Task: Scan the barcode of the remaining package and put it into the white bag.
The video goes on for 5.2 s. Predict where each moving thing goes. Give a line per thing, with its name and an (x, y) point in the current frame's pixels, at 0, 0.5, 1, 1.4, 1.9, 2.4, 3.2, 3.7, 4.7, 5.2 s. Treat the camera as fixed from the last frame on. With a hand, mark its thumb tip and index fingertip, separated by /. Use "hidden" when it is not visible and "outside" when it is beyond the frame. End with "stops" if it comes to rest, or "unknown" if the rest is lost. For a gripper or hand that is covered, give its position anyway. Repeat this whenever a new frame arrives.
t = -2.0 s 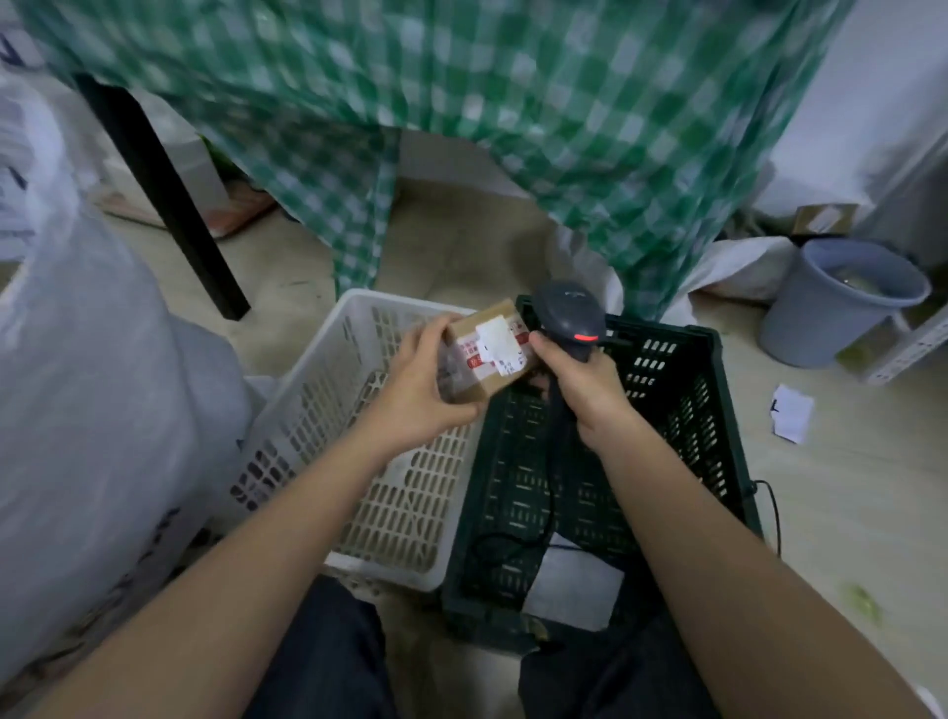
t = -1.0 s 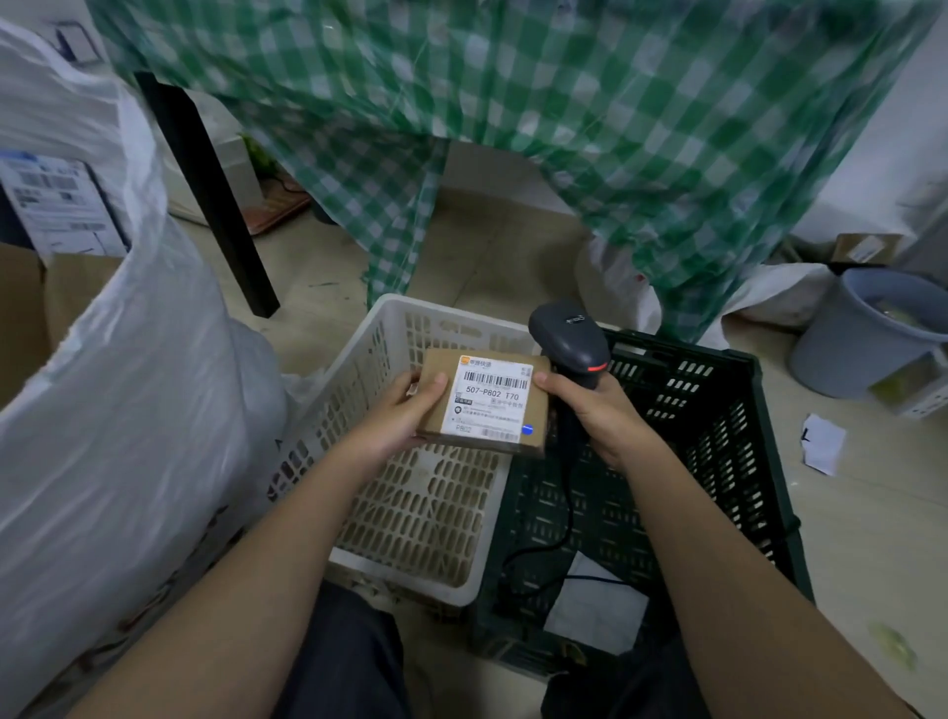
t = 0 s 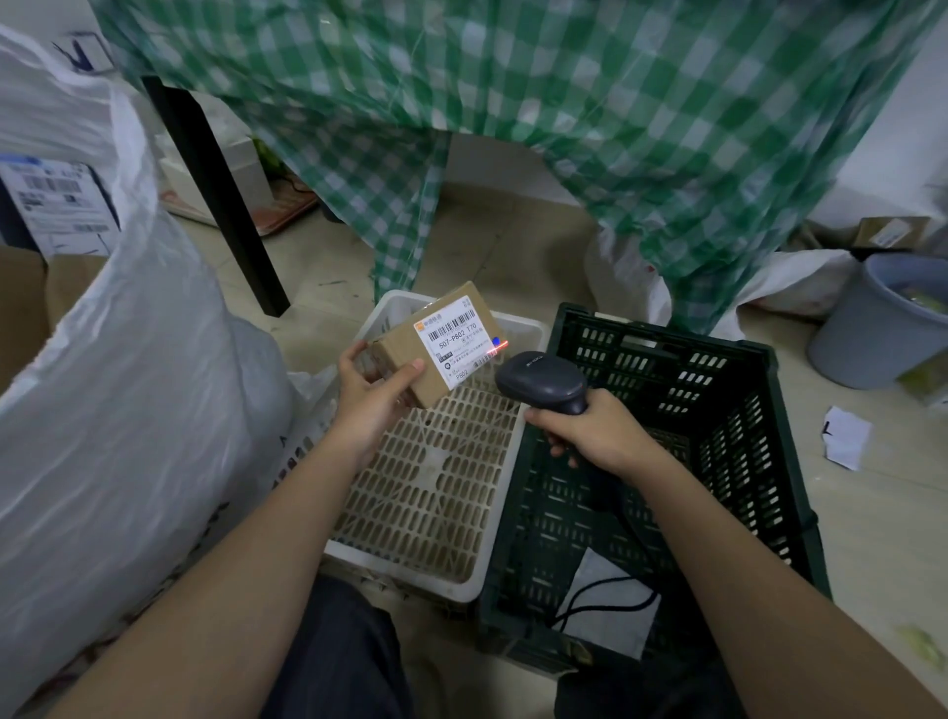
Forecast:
small cardboard box with shipping label: (438, 345) (438, 343) (437, 344) (434, 341) (186, 157) outside outside outside hidden hidden
black handheld barcode scanner: (548, 390) (548, 390) (536, 381) (543, 367) (457, 175) (144, 86) (149, 158) (156, 162) (763, 307) (675, 455)
left hand: (419, 363)/(369, 339) (418, 362)/(368, 337) (419, 364)/(368, 337) (416, 360)/(359, 334) (123, 206)/outside outside outside outside (574, 358)/(569, 331) (623, 505)/(618, 491)
right hand: (523, 415)/(540, 430) (527, 416)/(540, 426) (514, 411)/(521, 411) (518, 394)/(529, 406) (392, 209)/(414, 238) (70, 122)/(130, 148) (95, 195)/(140, 217) (103, 199)/(152, 222) (708, 344)/(733, 313) (652, 475)/(661, 462)

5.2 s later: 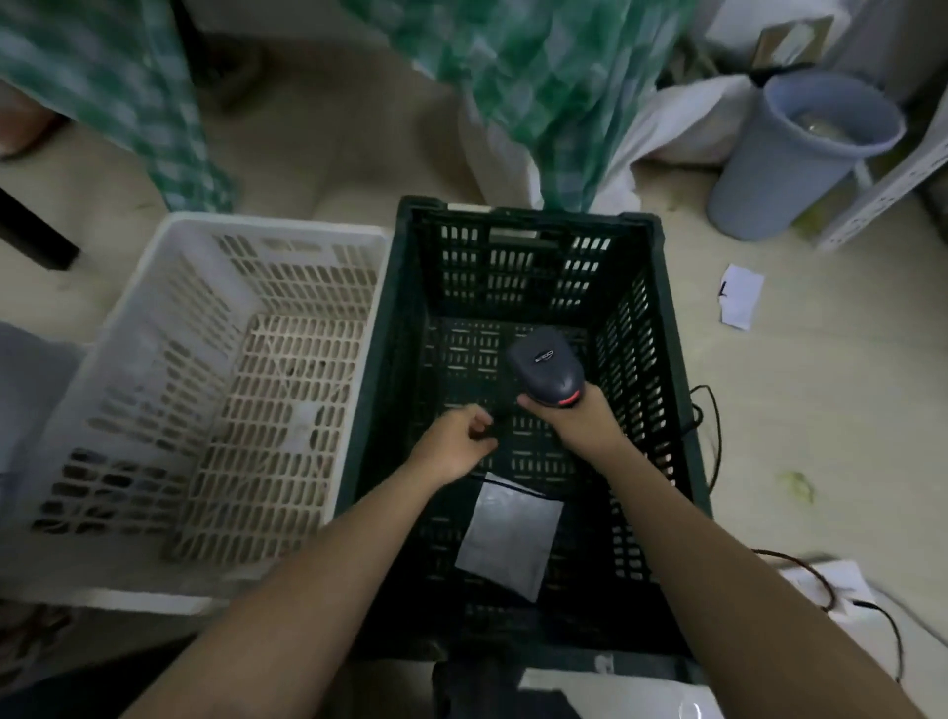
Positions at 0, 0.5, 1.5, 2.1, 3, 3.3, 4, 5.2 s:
black handheld barcode scanner: (548, 375) (547, 394) (567, 340) (443, 263) (309, 281) (258, 326) (253, 344) hidden
flat white mailer with label: (510, 535) (510, 535) (499, 396) (185, 304) (80, 372) (71, 368) (98, 360) hidden
left hand: (496, 443)/(492, 426) (501, 471)/(500, 460) (483, 383)/(483, 380) (257, 342)/(174, 275) (91, 339)/(81, 331) (82, 346)/(64, 343) (90, 339)/(70, 335) unknown
right hand: (522, 406)/(534, 386) (526, 414)/(537, 402) (531, 356)/(544, 351) (362, 302)/(384, 283) (278, 325)/(281, 310) (234, 383)/(289, 405) (256, 405)/(297, 419) unknown

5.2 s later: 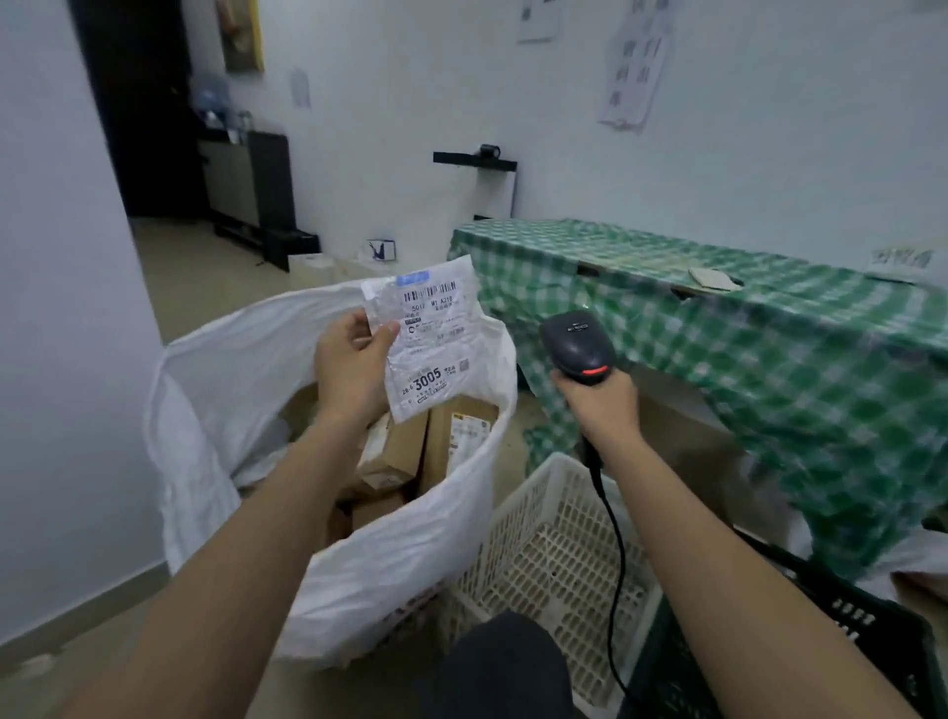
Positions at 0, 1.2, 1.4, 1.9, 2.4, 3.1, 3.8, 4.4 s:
black handheld barcode scanner: (581, 359) (486, 388) (456, 381) (443, 230) (449, 271) (517, 299) (774, 275) (831, 276)
flat white mailer with label: (428, 336) (273, 453) (273, 453) (273, 453) (273, 453) (273, 453) (273, 453) hidden
large white woven bag: (333, 482) (349, 464) (348, 461) (337, 364) (331, 393) (304, 452) (304, 452) hidden
left hand: (392, 320)/(391, 314) (203, 440)/(139, 430) (193, 421)/(189, 419) (246, 233)/(251, 231) (253, 293)/(237, 280) (367, 289)/(370, 267) (658, 280)/(662, 267) (732, 277)/(741, 270)
right hand: (551, 371)/(561, 375) (478, 423)/(483, 414) (460, 414)/(459, 410) (434, 263)/(435, 259) (451, 302)/(452, 301) (502, 330)/(510, 331) (766, 300)/(783, 293) (822, 291)/(843, 272)

